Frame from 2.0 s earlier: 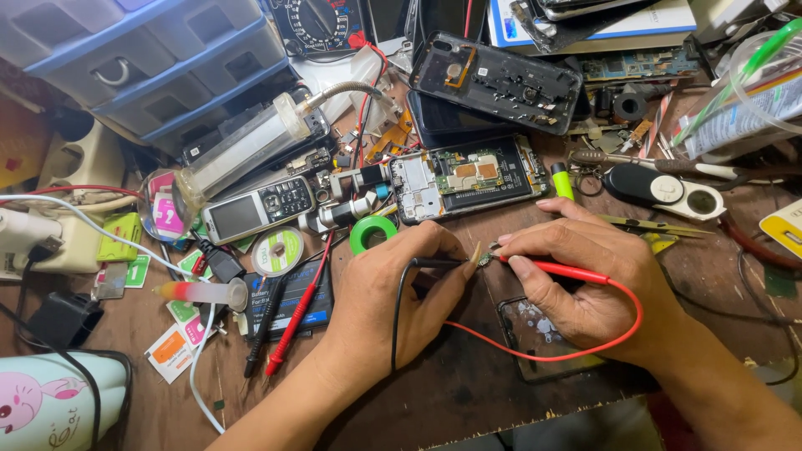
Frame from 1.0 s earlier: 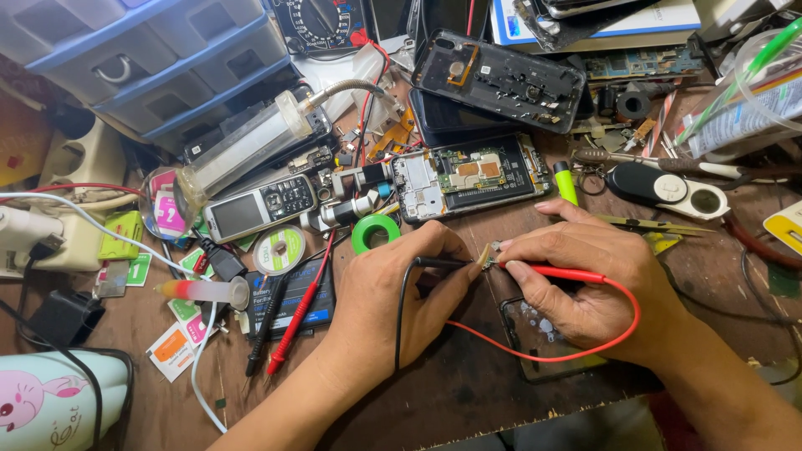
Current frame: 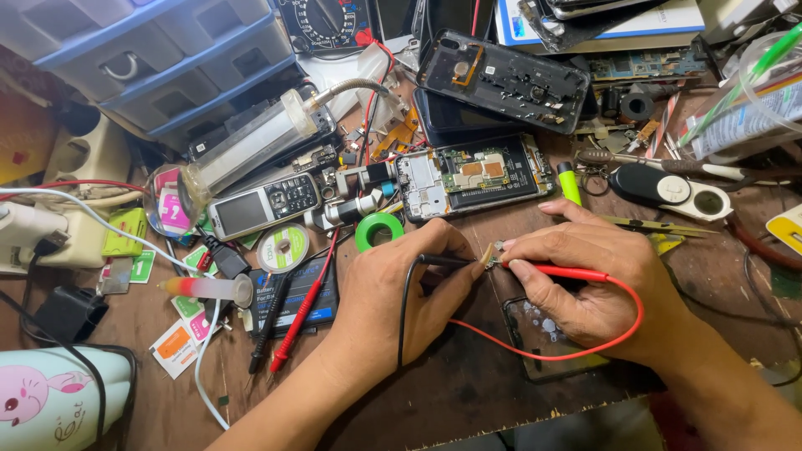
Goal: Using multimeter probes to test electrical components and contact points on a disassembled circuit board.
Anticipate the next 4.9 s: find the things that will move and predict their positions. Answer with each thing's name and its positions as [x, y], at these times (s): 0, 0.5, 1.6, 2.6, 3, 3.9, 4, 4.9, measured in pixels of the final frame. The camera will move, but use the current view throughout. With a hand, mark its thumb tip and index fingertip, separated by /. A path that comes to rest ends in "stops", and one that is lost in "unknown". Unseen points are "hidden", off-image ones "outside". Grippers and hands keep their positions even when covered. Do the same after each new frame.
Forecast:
red multimeter probe: [556, 271] [555, 270] [558, 267] [556, 263] [549, 263] [544, 263] stops
left hand: [477, 267]/[464, 268] [475, 267]/[462, 267] [477, 264]/[461, 268] [465, 266]/[448, 270] stops
right hand: [519, 265]/[507, 264] [518, 264]/[508, 260] [515, 264]/[507, 262] [516, 261]/[508, 263] [510, 264]/[498, 260] [504, 268]/[495, 264] stops

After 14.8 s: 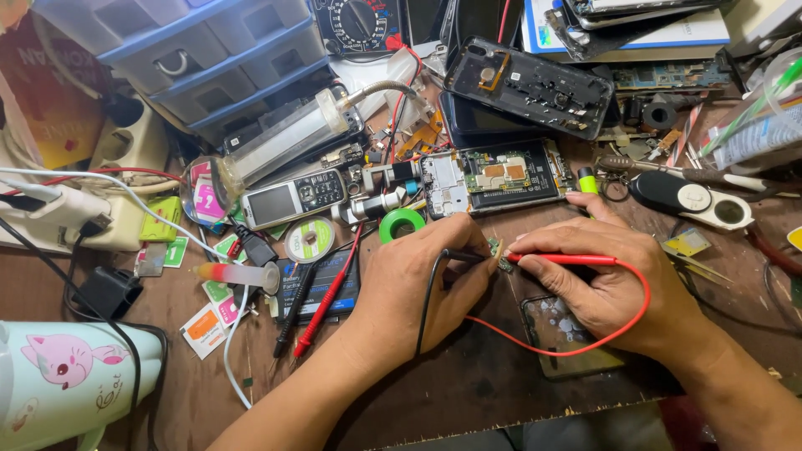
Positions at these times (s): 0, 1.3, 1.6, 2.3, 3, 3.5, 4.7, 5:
red multimeter probe: [561, 258] [562, 259] [561, 259] [563, 259] [562, 259] [562, 259] [572, 264] [566, 275]
black multimeter probe: [465, 256] [461, 256] [460, 256] [462, 257] [461, 257] [461, 257] [447, 242] [448, 242]
left hand: [487, 264]/[471, 263] [488, 261]/[470, 265] [488, 263]/[470, 264] [488, 263]/[470, 266] [487, 263]/[470, 264] [487, 263]/[473, 265] [475, 238]/[461, 247] [474, 245]/[463, 247]

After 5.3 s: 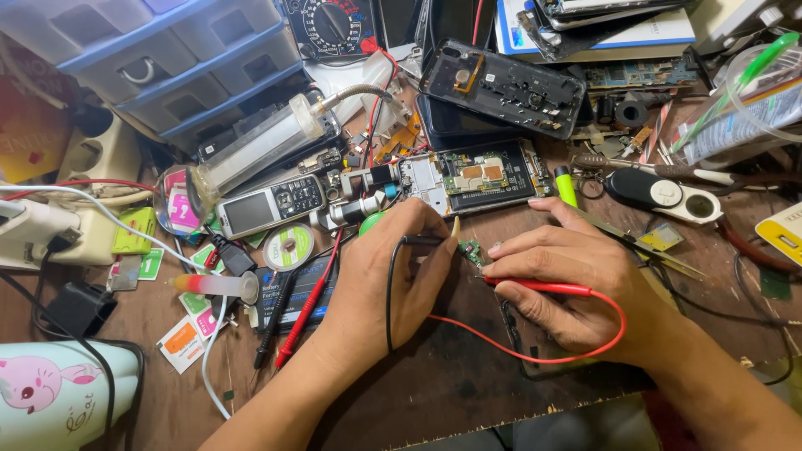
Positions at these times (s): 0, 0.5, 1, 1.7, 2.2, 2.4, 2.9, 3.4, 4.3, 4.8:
red multimeter probe: [540, 284] [550, 269] [560, 259] [563, 267] [563, 266] [562, 265] [567, 260] [536, 278] [553, 251] [555, 252]
black multimeter probe: [424, 241] [423, 239] [427, 243] [444, 261] [450, 267] [450, 267] [447, 265] [408, 233] [433, 250] [439, 254]
small green circuit board: [472, 253] [476, 255] [483, 256] [483, 256] [483, 256] [483, 256] [483, 256] [474, 257] [482, 261] [489, 259]
left hand: [449, 237]/[435, 247] [450, 241]/[436, 247] [459, 239]/[444, 247] [474, 262]/[458, 267] [480, 266]/[461, 268] [480, 265]/[461, 268] [478, 263]/[462, 266] [447, 225]/[435, 239] [458, 254]/[450, 257] [468, 254]/[453, 265]
right hand: [502, 290]/[489, 280] [509, 272]/[498, 262] [522, 251]/[516, 260] [523, 260]/[517, 272] [528, 258]/[519, 269] [527, 259]/[520, 270] [524, 252]/[508, 247] [488, 274]/[485, 260] [508, 253]/[502, 242] [511, 249]/[509, 239]

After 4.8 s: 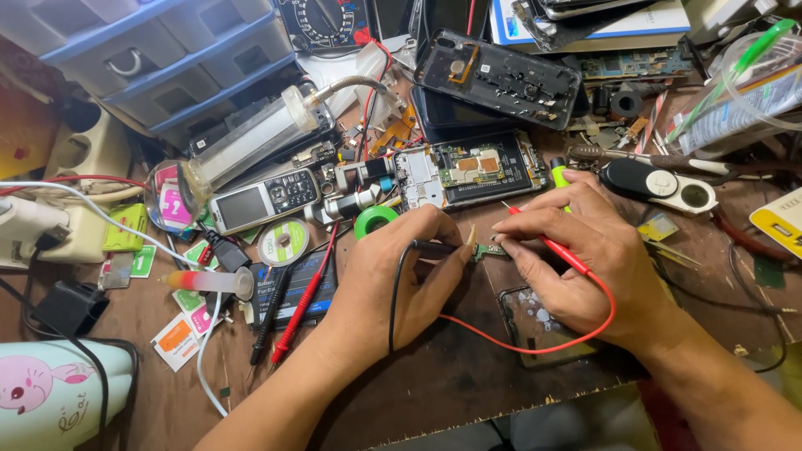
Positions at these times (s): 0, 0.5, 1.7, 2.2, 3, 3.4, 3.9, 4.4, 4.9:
red multimeter probe: [551, 243] [579, 245] [561, 268] [561, 270] [558, 268] [555, 267] stops
right hand: [507, 241]/[505, 230] [551, 239]/[530, 214] [515, 259]/[510, 259] [516, 259]/[510, 258] [513, 264]/[506, 258] stops

